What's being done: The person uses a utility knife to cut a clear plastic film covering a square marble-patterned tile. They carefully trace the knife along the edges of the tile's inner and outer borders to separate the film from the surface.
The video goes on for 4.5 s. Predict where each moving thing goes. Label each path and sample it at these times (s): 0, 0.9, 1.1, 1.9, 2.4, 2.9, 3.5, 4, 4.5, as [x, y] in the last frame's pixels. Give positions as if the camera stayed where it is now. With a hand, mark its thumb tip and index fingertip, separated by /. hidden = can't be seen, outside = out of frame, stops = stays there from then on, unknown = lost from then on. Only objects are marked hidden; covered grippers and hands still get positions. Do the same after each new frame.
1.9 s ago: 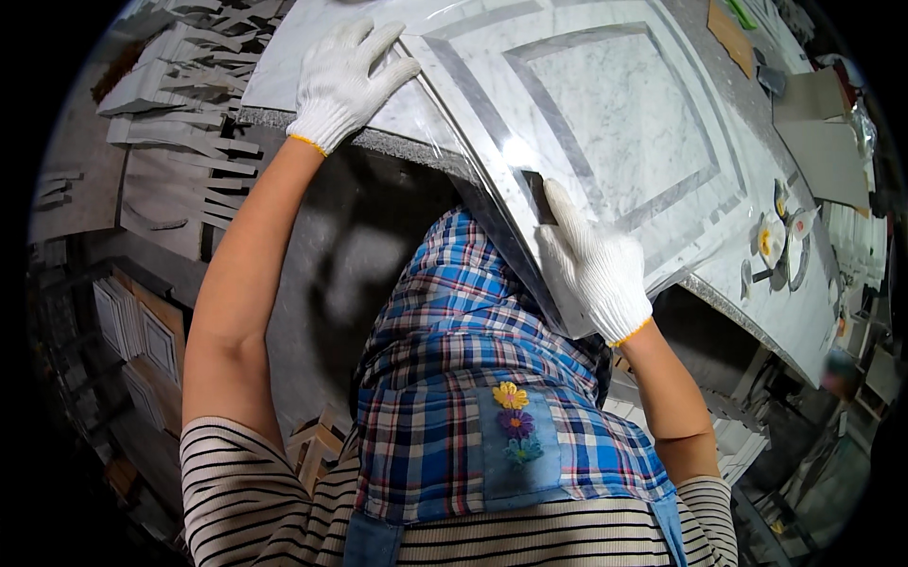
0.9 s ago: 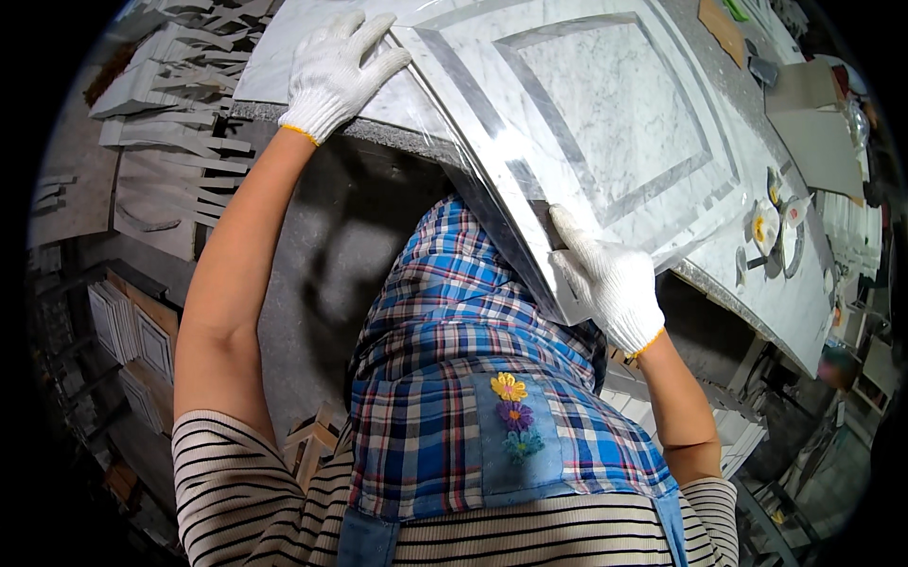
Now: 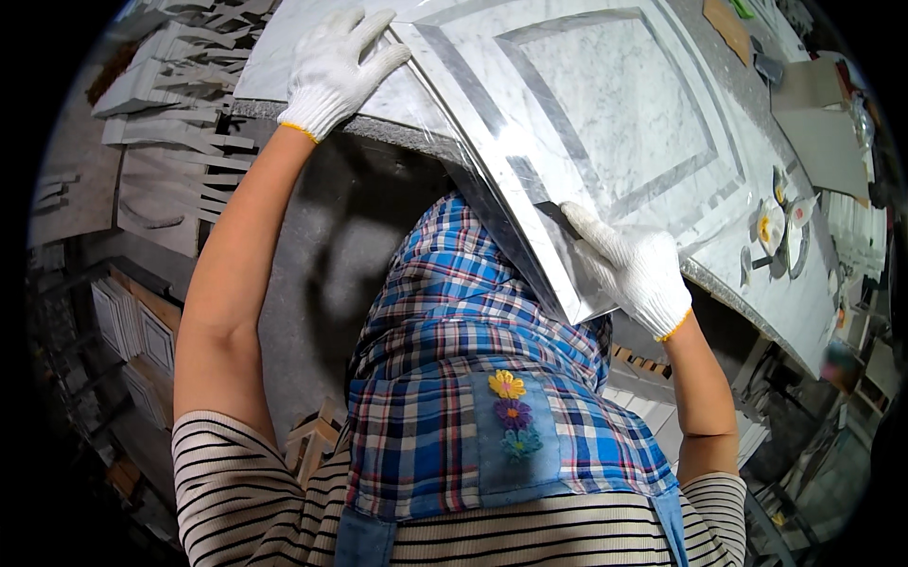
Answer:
dark utility knife blade: [556, 218] [567, 251] [569, 255] [575, 265] [579, 268] [560, 250] [558, 244] [519, 302] [497, 268]
left hand: [397, 53]/[384, 12] [396, 51]/[380, 12] [398, 50]/[380, 12] [396, 51]/[379, 13] [395, 49]/[379, 12] [394, 50]/[378, 11] [396, 49]/[380, 12] [394, 47]/[379, 10] [511, 303]/[497, 291]
right hand: [586, 249]/[569, 207] [590, 279]/[579, 238] [591, 284]/[581, 244] [595, 294]/[583, 258] [597, 298]/[590, 260] [572, 282]/[574, 243] [569, 275]/[571, 235] [534, 339]/[534, 283] [512, 323]/[513, 300]

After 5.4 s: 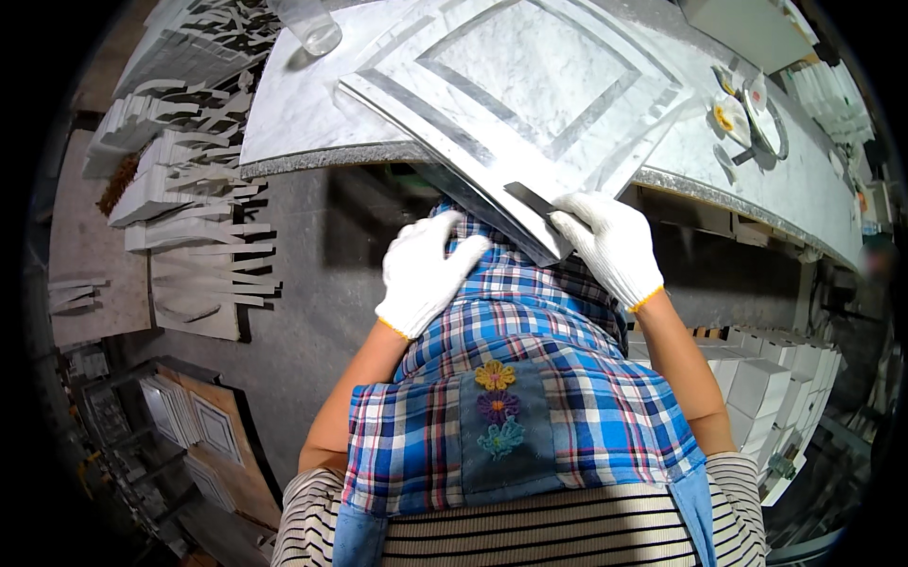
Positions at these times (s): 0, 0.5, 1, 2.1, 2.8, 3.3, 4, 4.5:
dark utility knife blade: [531, 198] [518, 187] [521, 188] [552, 293] [728, 179] [599, 84] [695, 123] [693, 116]
left hand: [481, 242]/[453, 218] [514, 235]/[509, 236] [515, 233]/[512, 233] [507, 236]/[502, 250] [666, 301]/[672, 259] [618, 193]/[597, 134] [645, 265]/[657, 207] [644, 267]/[655, 210]
right hand: [560, 219]/[558, 205] [548, 208]/[534, 181] [547, 207]/[534, 183] [586, 309]/[586, 301] [719, 208]/[707, 193] [623, 109]/[612, 109] [700, 139]/[698, 138] [694, 127]/[698, 121]

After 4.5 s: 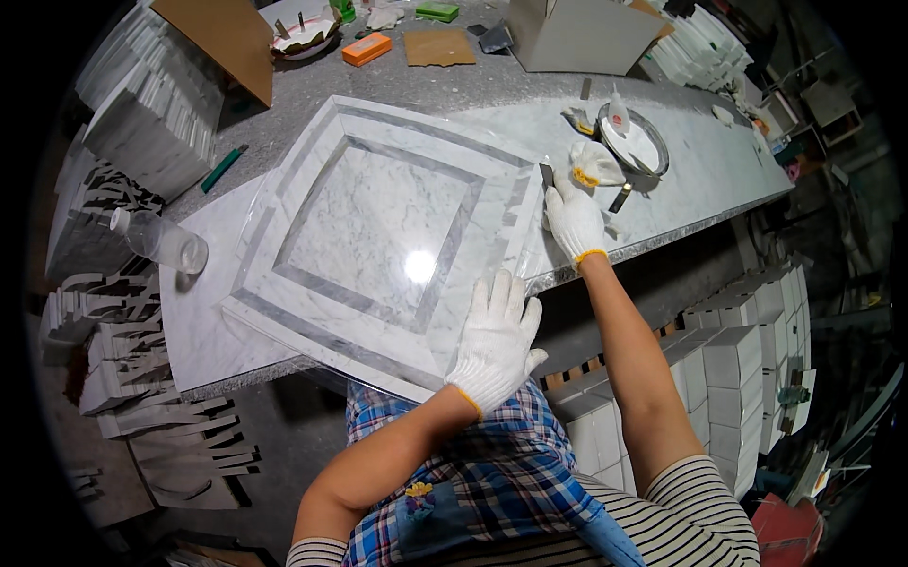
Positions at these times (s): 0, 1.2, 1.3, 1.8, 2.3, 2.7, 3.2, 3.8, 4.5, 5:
dark utility knife blade: [548, 176] [548, 174] [546, 174] [545, 176] [540, 185] [519, 213] [507, 250] [481, 313] [463, 369] [465, 371]
left hand: [541, 354]/[532, 300] [541, 353]/[532, 301] [540, 353]/[531, 302] [542, 353]/[532, 303] [541, 353]/[531, 304] [539, 353]/[529, 304] [545, 394]/[532, 351] [507, 458]/[511, 423] [452, 456]/[455, 435] [452, 452]/[453, 437]
right hand: [550, 189]/[555, 177] [551, 187]/[558, 171] [549, 188]/[555, 170] [549, 191]/[553, 175] [545, 200]/[548, 178] [530, 231]/[528, 206] [520, 272]/[514, 242] [498, 332]/[488, 297] [485, 386]/[466, 351] [488, 390]/[470, 358]

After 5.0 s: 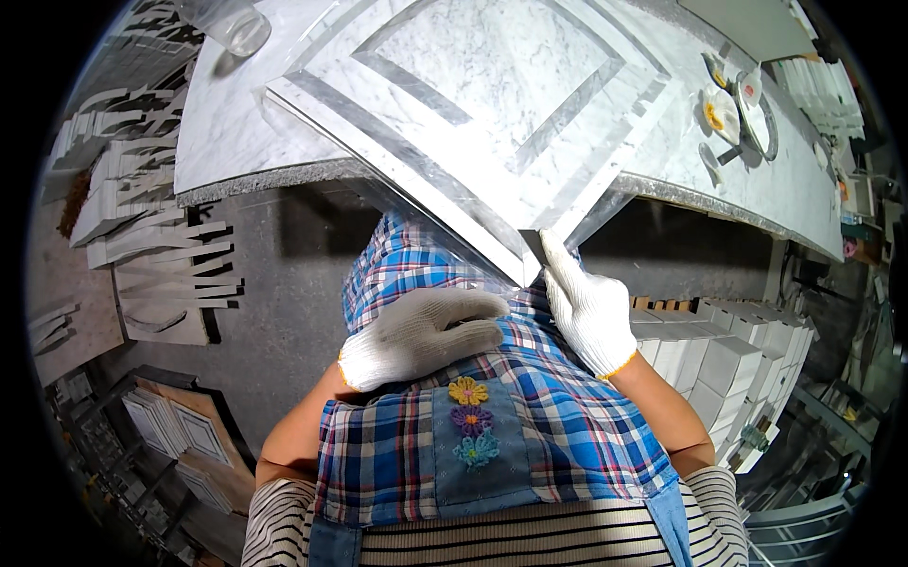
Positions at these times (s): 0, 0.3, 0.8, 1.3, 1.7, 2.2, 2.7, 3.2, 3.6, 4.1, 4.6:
dark utility knife blade: [533, 245] [534, 252] [540, 257] [539, 259] [540, 260] [542, 262] [524, 243] [518, 248] [521, 255] [527, 250] [530, 248]
left hand: [500, 334]/[496, 316] [502, 333]/[499, 318] [501, 333]/[499, 317] [495, 334]/[498, 315] [503, 333]/[499, 317] [503, 333]/[501, 313] [497, 333]/[502, 318] [505, 330]/[504, 319] [499, 327]/[502, 317] [498, 288]/[504, 284] [508, 275]/[517, 279]
right hand: [550, 276]/[546, 232] [552, 280]/[547, 234] [556, 288]/[554, 242] [558, 289]/[552, 241] [563, 286]/[551, 241] [569, 286]/[550, 244] [551, 266]/[534, 227] [545, 274]/[526, 231] [548, 278]/[531, 238] [542, 281]/[539, 238] [540, 278]/[543, 235]

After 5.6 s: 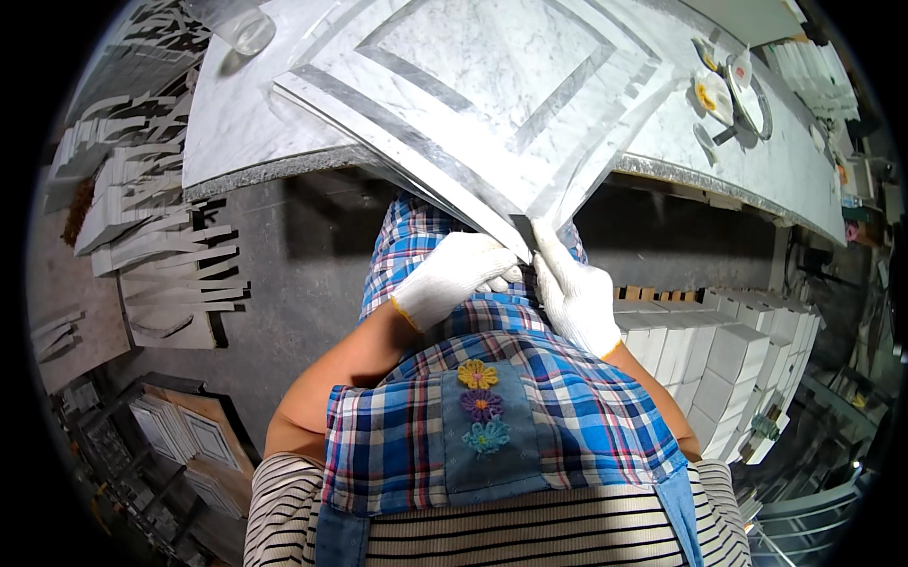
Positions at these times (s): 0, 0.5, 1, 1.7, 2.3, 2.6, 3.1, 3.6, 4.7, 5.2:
dark utility knife blade: [524, 231] [518, 227] [512, 232] [512, 233] [546, 245] [523, 282] [514, 247] stops
left hand: [513, 254]/[521, 265] [511, 261]/[523, 263] [511, 262]/[523, 264] [493, 257]/[509, 259] [515, 300]/[519, 292] [511, 282]/[515, 290] [493, 249]/[475, 275] [518, 264]/[514, 290] stops
right hand: [536, 261]/[536, 219] [538, 254]/[529, 213] [541, 252]/[522, 217] [542, 254]/[521, 216] [557, 273]/[561, 260] [527, 295]/[527, 276] [536, 275]/[539, 260] [508, 302]/[521, 290] [523, 302]/[522, 301] [522, 301]/[524, 295]

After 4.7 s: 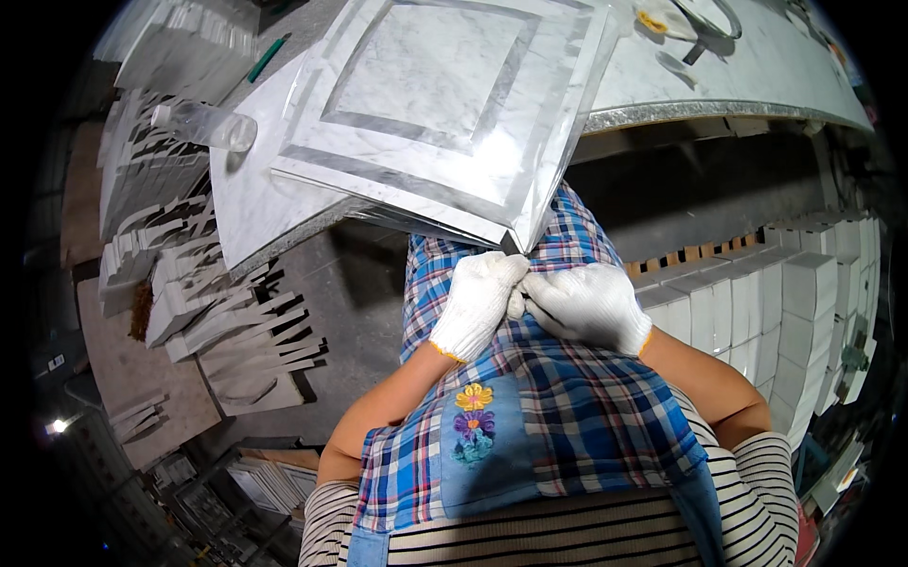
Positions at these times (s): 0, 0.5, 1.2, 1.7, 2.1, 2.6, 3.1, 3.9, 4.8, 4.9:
square marble tile with grey borders and clear film: [433, 71] [433, 71] [433, 71] [433, 71] [426, 71] [417, 76] [401, 75] [432, 62] [443, 69] [444, 69]
dark utility knife blade: [509, 244] [515, 241] [555, 233] [617, 76] outside outside [349, 147] [593, 11] hidden hidden
left hand: [520, 257]/[527, 287] [525, 258]/[530, 282] [509, 262]/[515, 293] [380, 215]/[364, 205] [369, 207]/[326, 174] [405, 227]/[387, 187] [446, 254]/[438, 222] [410, 203]/[360, 177] [342, 138]/[321, 138] [337, 126]/[318, 130]
right hand: [540, 293]/[541, 293] [539, 293]/[541, 286] [584, 257]/[579, 234] [641, 101]/[634, 98] [595, 7]/[599, 6] outside [421, 188]/[384, 177] [584, 15]/outside [601, 47]/[632, 60] [608, 61]/[638, 75]

